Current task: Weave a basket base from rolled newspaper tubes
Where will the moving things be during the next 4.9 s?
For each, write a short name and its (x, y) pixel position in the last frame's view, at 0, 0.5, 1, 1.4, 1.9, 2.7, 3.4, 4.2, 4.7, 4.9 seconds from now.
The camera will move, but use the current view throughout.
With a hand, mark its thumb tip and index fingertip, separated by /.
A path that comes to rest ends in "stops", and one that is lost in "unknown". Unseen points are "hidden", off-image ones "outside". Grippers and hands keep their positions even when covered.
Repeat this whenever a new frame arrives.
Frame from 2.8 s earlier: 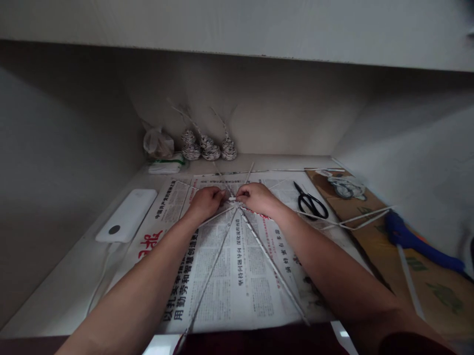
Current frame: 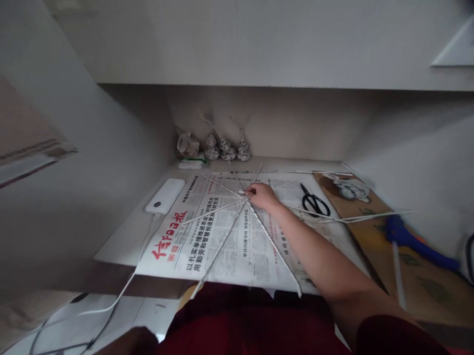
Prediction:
right hand: (247, 195)/(245, 195) (247, 195)/(245, 195) (247, 194)/(246, 194) (249, 193)/(249, 195) (250, 192)/(249, 194) (250, 189)/(249, 191) (251, 186)/(250, 187) (251, 187)/(247, 189) (250, 194)/(248, 198) (250, 194)/(248, 197)

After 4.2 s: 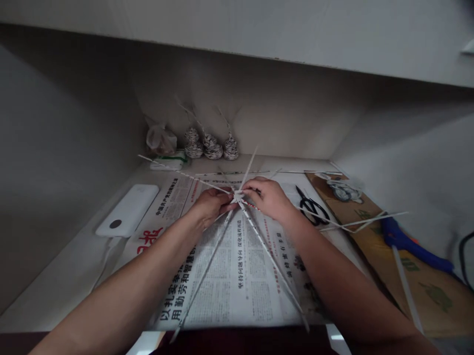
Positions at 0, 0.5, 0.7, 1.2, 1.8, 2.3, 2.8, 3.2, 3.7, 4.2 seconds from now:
star-shaped basket base of newspaper tubes: (238, 197) (238, 203) (238, 204) (239, 204) (233, 206) (231, 204) (232, 205) (236, 209) (244, 219) (246, 220)
left hand: (236, 197)/(232, 191) (239, 198)/(236, 196) (239, 199)/(236, 196) (242, 206)/(236, 196) (233, 207)/(230, 197) (231, 205)/(228, 195) (230, 206)/(228, 196) (237, 213)/(236, 202) (245, 220)/(242, 206) (245, 220)/(243, 206)
right hand: (245, 191)/(241, 193) (244, 199)/(241, 204) (244, 199)/(242, 203) (243, 199)/(242, 204) (270, 181)/(265, 181) (255, 186)/(262, 184) (245, 203)/(257, 201) (248, 202)/(247, 208) (256, 199)/(256, 206) (256, 204)/(260, 214)

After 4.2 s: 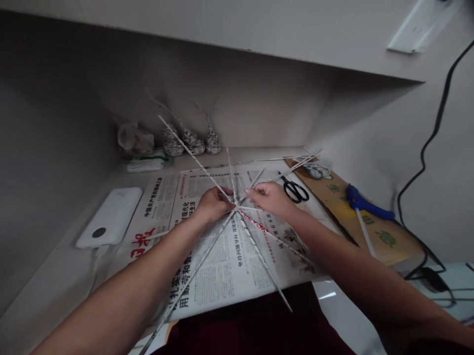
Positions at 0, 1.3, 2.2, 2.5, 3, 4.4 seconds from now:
left hand: (237, 206)/(232, 195) (228, 195)/(230, 203) (230, 197)/(229, 204) (233, 199)/(229, 204) (232, 195)/(230, 199) (235, 201)/(234, 204)
right hand: (244, 190)/(249, 199) (236, 200)/(235, 200) (236, 196)/(235, 197) (236, 197)/(234, 197) (237, 191)/(239, 194) (231, 195)/(238, 201)

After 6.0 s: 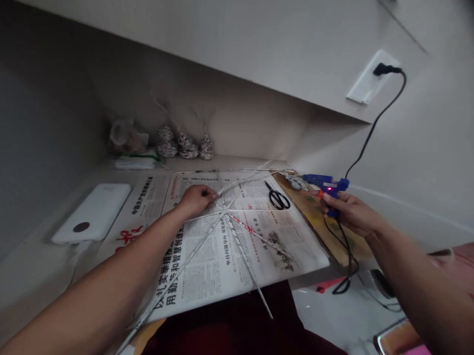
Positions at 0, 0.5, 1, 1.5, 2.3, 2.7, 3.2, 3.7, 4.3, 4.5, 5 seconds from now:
blue hot glue gun: (330, 189) (247, 201) (245, 203) (244, 203) (244, 202) (244, 202) (243, 201) stops
right hand: (321, 196)/(316, 198) (247, 209)/(251, 219) (245, 212)/(254, 220) (244, 212)/(251, 219) (242, 212)/(249, 218) (243, 211)/(250, 218) (242, 210)/(246, 215) stops

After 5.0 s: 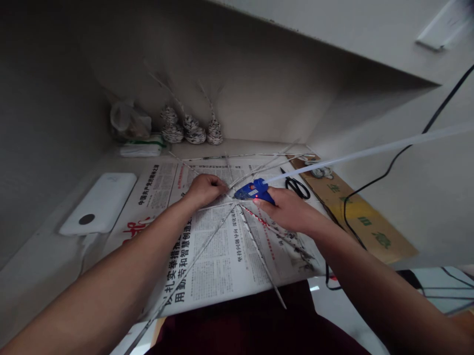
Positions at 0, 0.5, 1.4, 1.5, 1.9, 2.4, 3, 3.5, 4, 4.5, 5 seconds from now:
blue hot glue gun: (256, 190) (257, 193) (257, 196) (261, 201) (301, 188) (379, 211) (363, 207) (359, 204) stops
right hand: (256, 200)/(262, 206) (257, 202)/(263, 208) (258, 205)/(262, 209) (260, 208)/(262, 209) (296, 196)/(296, 202) (370, 214)/(369, 210) (375, 223)/(364, 202) (302, 187)/(293, 183) (228, 191)/(227, 188) (239, 194)/(237, 194) (237, 195)/(238, 195)

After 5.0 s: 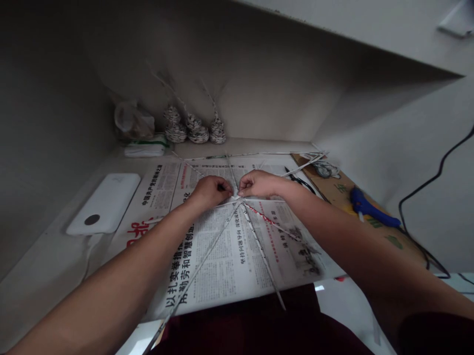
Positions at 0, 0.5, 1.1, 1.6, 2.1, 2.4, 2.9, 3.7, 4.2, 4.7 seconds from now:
right hand: (240, 196)/(241, 195) (239, 196)/(240, 195) (239, 198)/(240, 195) (240, 199)/(239, 195) (240, 197)/(239, 194) (240, 198)/(239, 195) (239, 199)/(242, 193) (239, 198)/(243, 192) (238, 198)/(239, 193) (251, 191)/(248, 189)

